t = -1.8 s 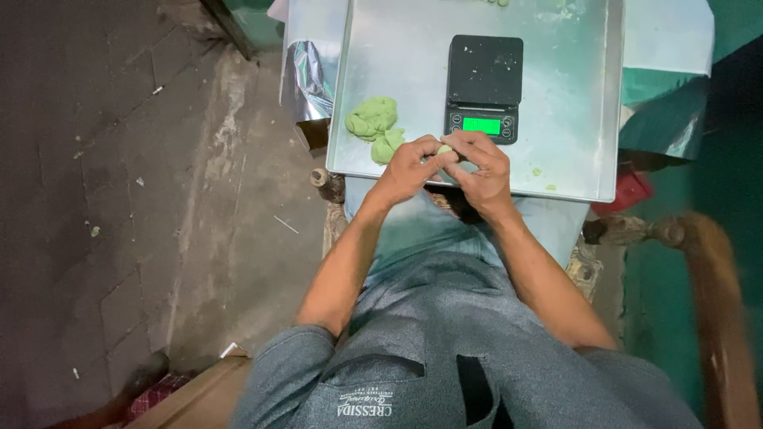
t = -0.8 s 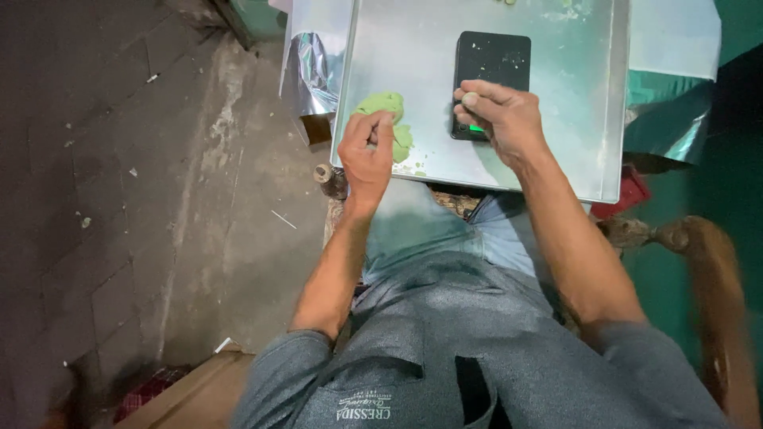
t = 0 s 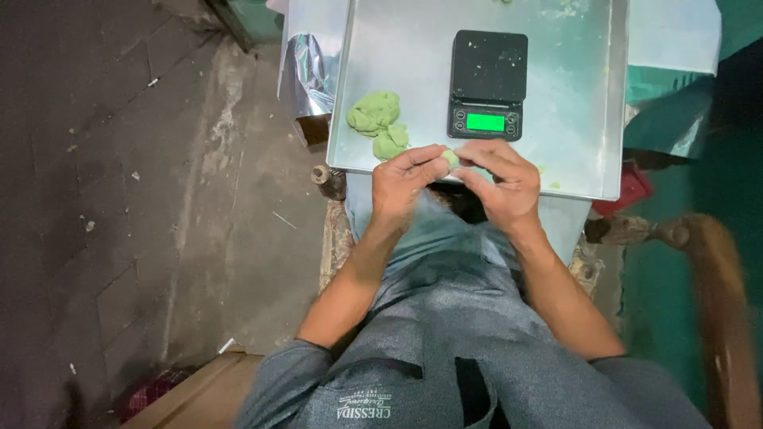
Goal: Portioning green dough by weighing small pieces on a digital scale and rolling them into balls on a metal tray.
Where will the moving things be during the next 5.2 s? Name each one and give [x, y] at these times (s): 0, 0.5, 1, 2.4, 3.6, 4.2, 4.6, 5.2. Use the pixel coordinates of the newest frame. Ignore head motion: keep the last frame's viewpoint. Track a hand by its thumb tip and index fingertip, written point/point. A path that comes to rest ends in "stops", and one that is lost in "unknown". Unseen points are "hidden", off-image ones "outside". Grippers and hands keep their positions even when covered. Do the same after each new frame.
small green dough ball: [448, 160] [464, 167] [467, 137] [464, 141] [466, 136] [471, 145] stops
left hand: [443, 163]/[440, 147] [456, 170]/[462, 155] [465, 139]/[459, 126] [466, 151]/[465, 128] [463, 147]/[464, 130] [464, 140]/[468, 148] [463, 143]/[462, 135] [461, 143]/[468, 139]
right hand: [454, 171]/[461, 150] [465, 172]/[471, 156] [470, 145]/[477, 130] [467, 147]/[475, 131] [471, 153]/[468, 145] [466, 150]/[472, 134] stops

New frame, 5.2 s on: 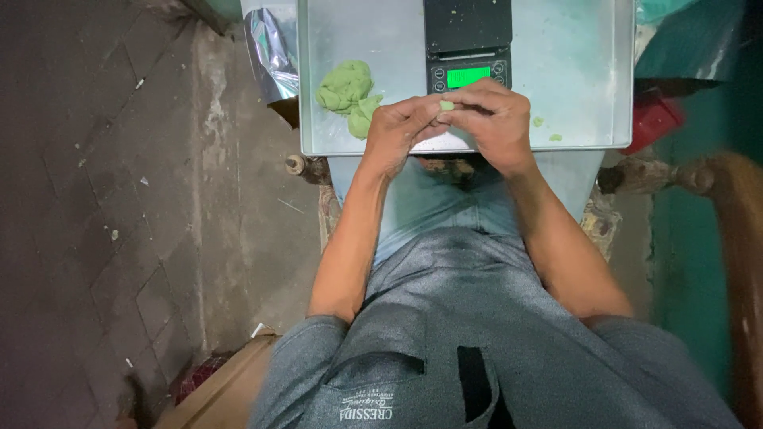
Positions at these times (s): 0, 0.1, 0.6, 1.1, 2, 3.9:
small green dough ball: [447, 106] [445, 105] [440, 109] [434, 113] [473, 93] hidden
left hand: [436, 108]/[444, 101] [437, 108]/[440, 98] [438, 103]/[448, 107] [451, 116]/[446, 128] [427, 91]/[445, 113] [425, 115]/[469, 103]
right hand: [442, 113]/[447, 97] [447, 111]/[450, 94] [442, 106]/[449, 92] [432, 116]/[435, 101] [460, 95]/[458, 88] [461, 162]/[469, 82]

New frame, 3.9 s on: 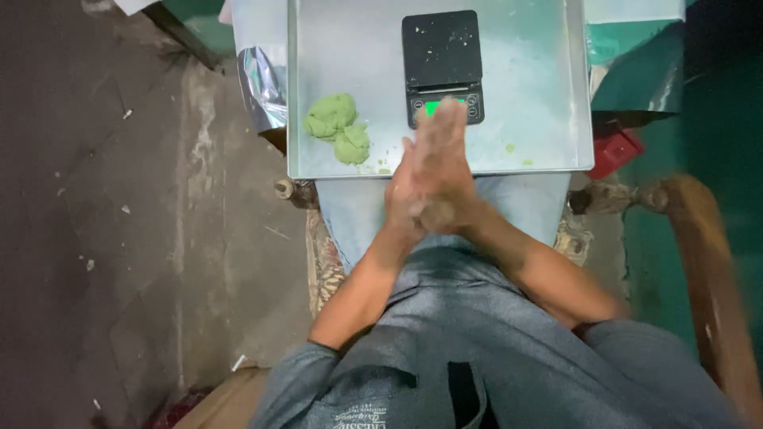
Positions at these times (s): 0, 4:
left hand: [410, 139]/[450, 129] outside
right hand: [443, 181]/[448, 110] outside

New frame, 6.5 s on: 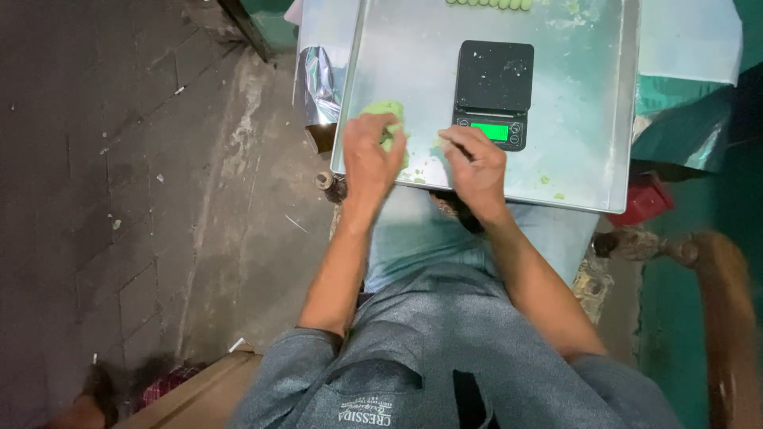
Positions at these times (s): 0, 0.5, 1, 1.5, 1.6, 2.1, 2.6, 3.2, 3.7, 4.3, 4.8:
small green dough piece: [442, 143] [458, 142] [464, 144] [464, 145] [461, 148] stops
left hand: [399, 131]/[400, 124] [390, 118]/[388, 104] [461, 150]/[456, 136] [460, 149]/[458, 138] [457, 150]/[455, 138] [405, 124]/[403, 115] [385, 126]/[386, 115] [450, 146]/[449, 138] [452, 159]/[451, 142] [457, 162]/[452, 143] [455, 155]/[455, 147]
right hand: [445, 144]/[440, 137] [461, 147]/[469, 132] [469, 151]/[476, 135] [457, 157]/[466, 137] [457, 157]/[466, 139] [463, 159]/[470, 144] [463, 159]/[472, 145] [463, 156]/[470, 135] [459, 157]/[463, 142] [464, 151]/[466, 145] [460, 156]/[464, 144]

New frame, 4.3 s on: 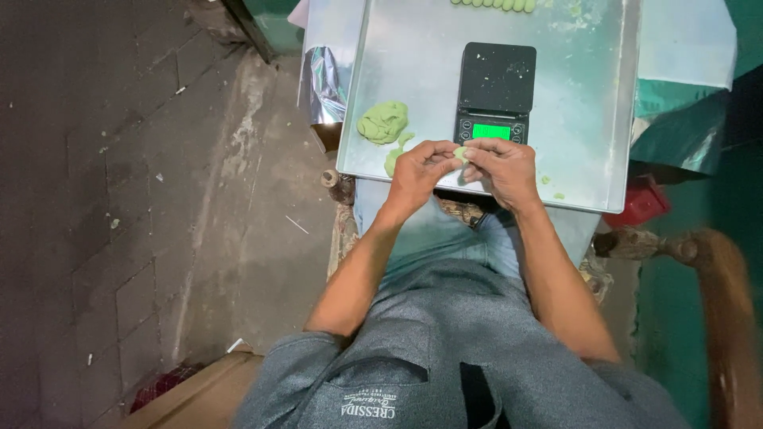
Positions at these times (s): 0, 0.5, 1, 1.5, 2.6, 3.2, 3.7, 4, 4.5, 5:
small green dough piece: [461, 154] [462, 152] [463, 152] [460, 151] [455, 151] [462, 150] [456, 151] [454, 152] [450, 154] [431, 169]
left hand: [462, 162]/[457, 144] [459, 155]/[459, 148] [460, 159]/[458, 145] [461, 161]/[456, 144] [452, 144]/[458, 153] [452, 147]/[456, 144] [462, 152]/[461, 151] [458, 153]/[461, 162] [456, 156]/[461, 165] [453, 158]/[446, 125]
right hand: [468, 151]/[470, 146] [464, 157]/[468, 145] [471, 153]/[470, 152] [467, 152]/[467, 147] [455, 155]/[460, 139] [457, 156]/[465, 140] [456, 153]/[458, 148] [456, 153]/[457, 139] [448, 164]/[449, 143] [453, 157]/[450, 147]

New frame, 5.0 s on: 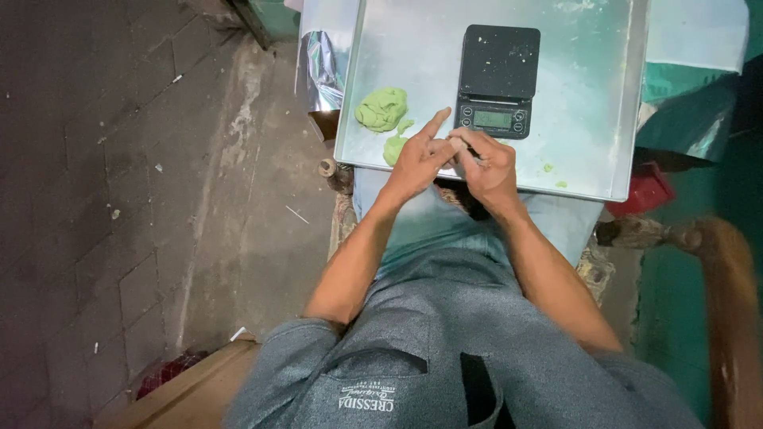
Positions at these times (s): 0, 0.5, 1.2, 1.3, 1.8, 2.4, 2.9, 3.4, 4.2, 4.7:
small green dough piece: [432, 156] [418, 168] [473, 132] [472, 133] [468, 136] [466, 138] [464, 130] [467, 124] stops
left hand: [454, 144]/[447, 110] [407, 177]/[416, 157] [476, 146]/[476, 122] [475, 148]/[477, 125] [469, 143]/[472, 122] [465, 141]/[466, 124] [465, 132]/[461, 118] [464, 132]/[455, 114] [464, 129]/[463, 117] [466, 136]/[468, 130]
right hand: [453, 142]/[450, 132] [418, 178]/[422, 169] [476, 135]/[482, 108] [472, 138]/[478, 108] [469, 140]/[471, 115] [470, 133]/[476, 126] [468, 135]/[474, 120] [470, 133]/[478, 116] [472, 133]/[479, 111] [468, 134]/[473, 122]

